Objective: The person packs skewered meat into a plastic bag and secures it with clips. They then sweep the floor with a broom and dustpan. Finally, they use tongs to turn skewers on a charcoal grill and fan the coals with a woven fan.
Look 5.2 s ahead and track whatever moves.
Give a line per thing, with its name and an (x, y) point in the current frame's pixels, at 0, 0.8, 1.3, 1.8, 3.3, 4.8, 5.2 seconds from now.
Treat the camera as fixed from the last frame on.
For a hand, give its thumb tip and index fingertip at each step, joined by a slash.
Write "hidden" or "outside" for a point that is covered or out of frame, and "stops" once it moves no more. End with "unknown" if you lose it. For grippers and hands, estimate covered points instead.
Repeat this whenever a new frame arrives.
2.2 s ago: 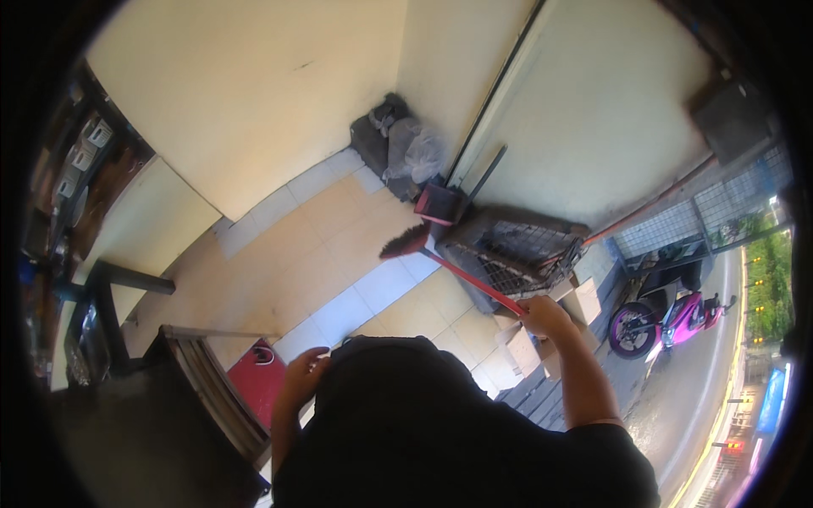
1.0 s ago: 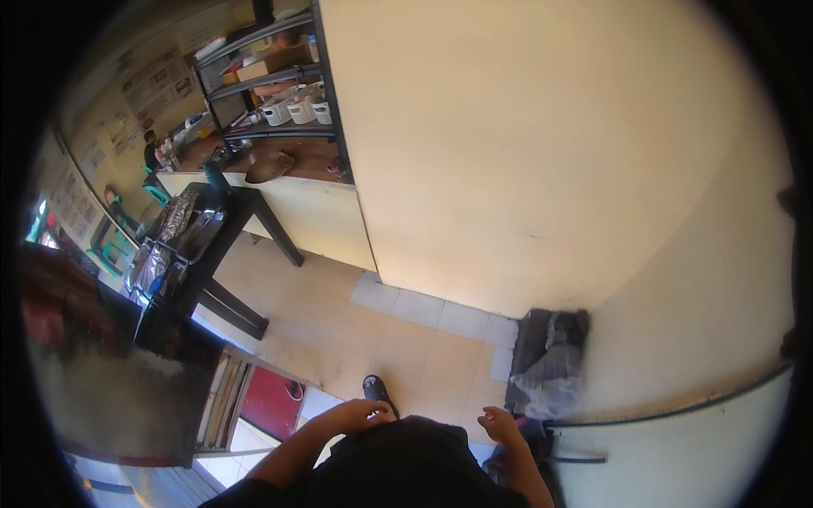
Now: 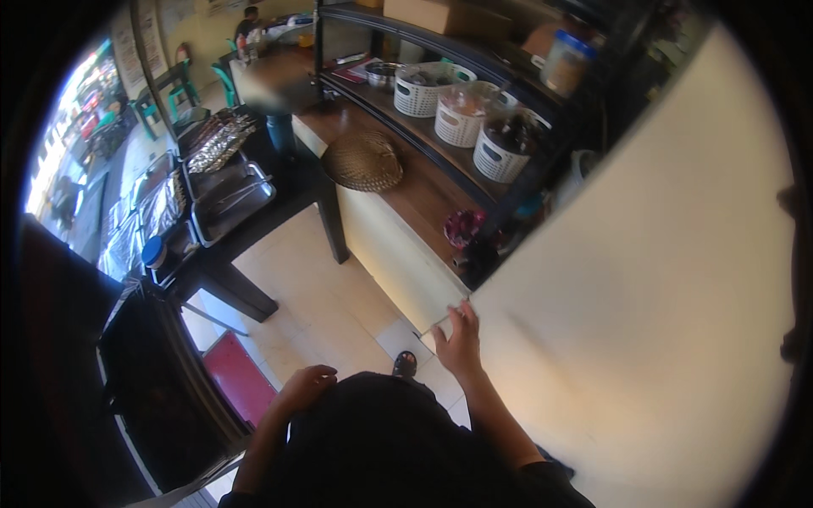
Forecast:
black cloth: (475, 269) (333, 164) (226, 146) (223, 218) (296, 430) (295, 441) (288, 442)
metal tongs: (238, 197) (238, 197) (238, 197) (238, 197) (166, 341) (198, 374) (188, 379)
left hand: (334, 381)/(333, 375) (279, 199)/(296, 203) (207, 170)/(232, 161) (226, 215)/(229, 224) (301, 431)/(293, 430) (297, 439)/(294, 440) (290, 439)/(286, 440)
right hand: (433, 330)/(450, 310) (353, 169)/(350, 164) (231, 182)/(221, 157) (230, 207)/(230, 213) (191, 330)/(204, 339) (189, 372)/(197, 392) (178, 377)/(185, 398)

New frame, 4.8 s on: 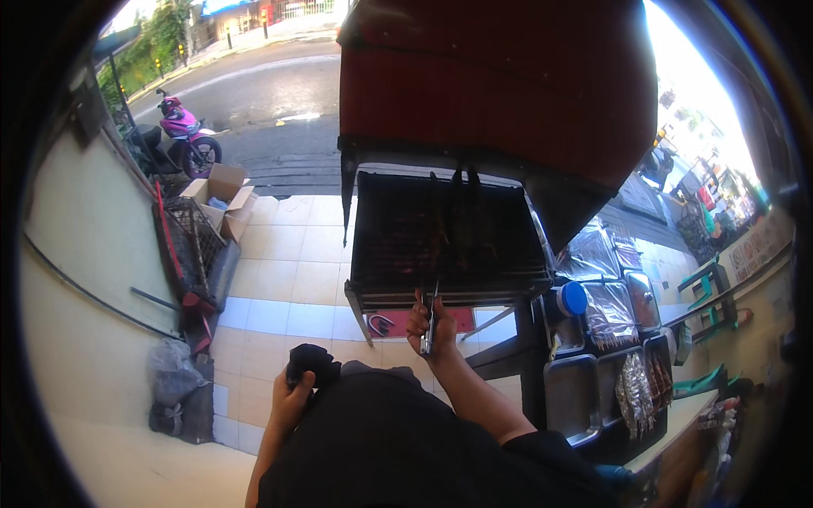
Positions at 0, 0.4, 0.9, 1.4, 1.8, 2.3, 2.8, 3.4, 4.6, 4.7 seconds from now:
black cloth: (313, 366) (315, 361) (315, 362) (321, 357) (329, 362) (327, 365) (335, 365) (337, 361) (331, 362) (330, 362)
metal tongs: (431, 309) (430, 299) (443, 319) hidden hidden hidden hidden (504, 258) (487, 260) hidden
skewered grilled fish: (460, 218) (460, 218) (460, 218) (466, 211) (462, 210) (458, 214) (458, 213) (501, 201) (459, 216) (459, 214)
left hand: (312, 371)/(318, 361) (316, 366)/(322, 355) (314, 366)/(320, 355) (325, 364)/(328, 355) (334, 378)/(337, 364) (325, 377)/(331, 364) (335, 375)/(340, 361) (338, 373)/(341, 361) (332, 374)/(337, 359) (330, 375)/(336, 359)
right hand: (441, 295)/(419, 293) (441, 284)/(419, 280) (463, 321)/(433, 324) (481, 257)/(492, 256) (475, 247)/(488, 241) (479, 250)/(490, 247) (477, 254)/(486, 249) (504, 272)/(492, 267) (475, 257)/(484, 257) (471, 254)/(482, 253)

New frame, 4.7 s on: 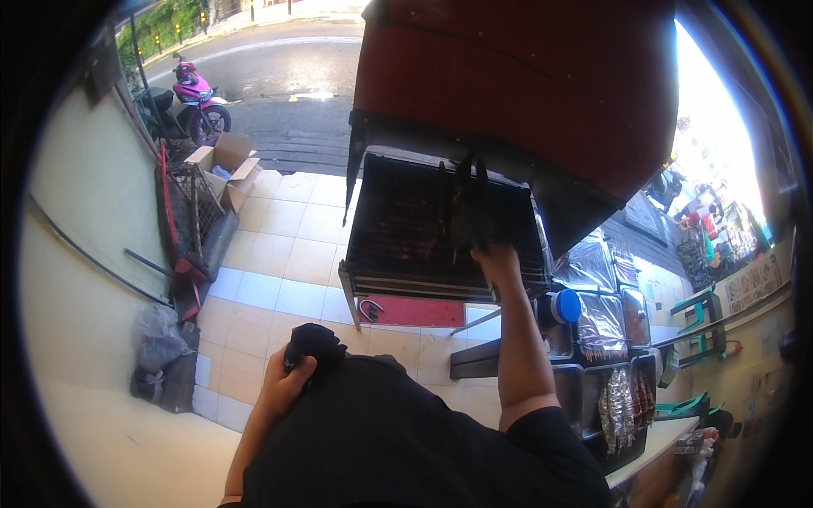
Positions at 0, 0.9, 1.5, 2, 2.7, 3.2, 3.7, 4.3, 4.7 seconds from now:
black cloth: (315, 345) (316, 346) (316, 345) (316, 345) (317, 344) (353, 341) (411, 384) (434, 371) (482, 374)
metal tongs: hidden hidden hidden (498, 264) (552, 337) (583, 387) (519, 461) (547, 433) (557, 431)
skewered grilled fish: (483, 210) (487, 210) (499, 207) (481, 211) (480, 210) hidden hidden hidden hidden
left hand: (314, 359)/(322, 343) (316, 357)/(322, 341) (317, 357)/(323, 342) (317, 357)/(323, 342) (316, 354)/(325, 340) (347, 349)/(356, 339) (413, 388)/(415, 384) (444, 366)/(440, 368) (491, 370)/(484, 371)
right hand: (470, 253)/(481, 253) (500, 242)/(515, 241) (502, 258)/(509, 255) (488, 251)/(498, 251) (479, 245)/(495, 245) (588, 380)/(577, 379) (500, 469)/(503, 469) (532, 459)/(539, 458) (554, 444)/(560, 443)

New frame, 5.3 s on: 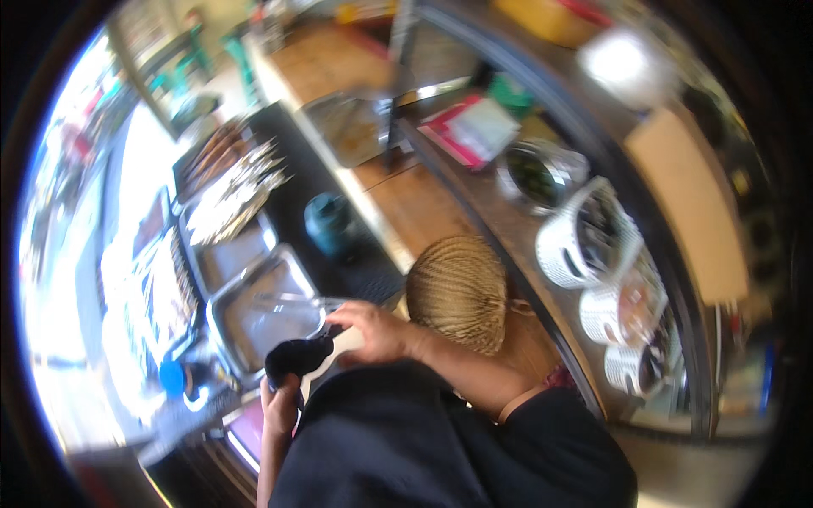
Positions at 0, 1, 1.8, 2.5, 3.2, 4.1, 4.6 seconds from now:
black cloth: (297, 358) (490, 414) (520, 427) (588, 424) hidden hidden hidden
woven hand fan: (457, 295) (457, 295) (457, 295) (457, 295) (467, 296) (391, 270) (260, 295)
left hand: (289, 377)/(295, 359) (460, 390)/(476, 392) (506, 428)/(506, 427) (464, 386)/(464, 384) (444, 320)/(438, 317) (370, 350)/(373, 330) (330, 356)/(332, 351)
right hand: (342, 360)/(327, 318) (502, 434)/(505, 418) (516, 445)/(514, 431) (572, 428)/(584, 424) (522, 377)/(526, 374) (433, 295)/(441, 278) (304, 277)/(305, 269)

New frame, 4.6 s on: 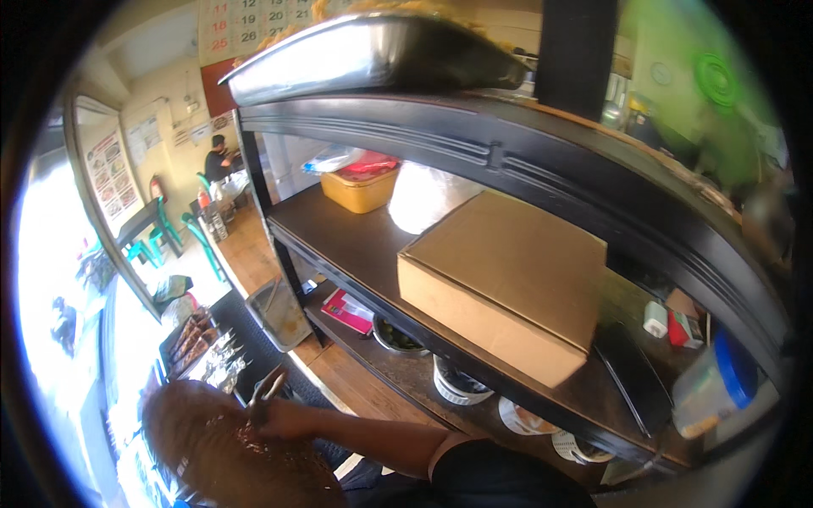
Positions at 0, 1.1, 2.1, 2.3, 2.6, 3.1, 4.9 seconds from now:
woven hand fan: (229, 451) (212, 499) (178, 460) (150, 432) (156, 465) (149, 423) (148, 433)
left hand: (300, 495)/(305, 492) outside outside outside outside outside outside
right hand: (256, 439)/(258, 433) (269, 498)/(251, 483) (205, 451)/(207, 445) (206, 490)/(196, 477) (195, 478)/(190, 470) (201, 484)/(190, 474) (198, 472)/(187, 462)

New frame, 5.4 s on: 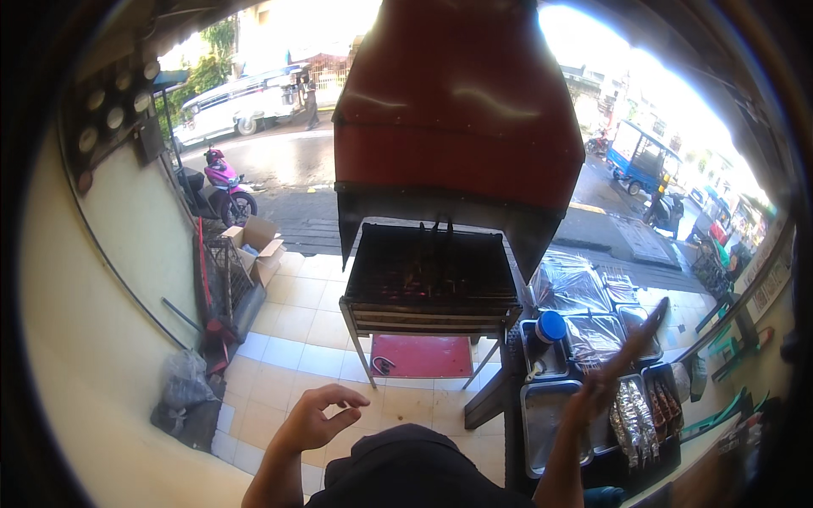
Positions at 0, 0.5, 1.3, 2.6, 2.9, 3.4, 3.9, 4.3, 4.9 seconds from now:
woven hand fan: (631, 349) (415, 432) (219, 361) hidden (203, 341) (216, 354) (245, 339) (112, 388) (333, 387)
left hand: (361, 416)/(365, 401) (412, 447)/(410, 417) (195, 363)/(193, 351) (192, 333)/(195, 327) (186, 343)/(188, 337) (192, 355)/(194, 350) (186, 344)/(187, 343) (126, 359)/(130, 345) (321, 396)/(317, 388)
right hand: (584, 379)/(596, 370) (434, 458)/(430, 437) outside outside outside outside (461, 447)/(468, 429) (456, 433)/(465, 420) (473, 395)/(486, 387)

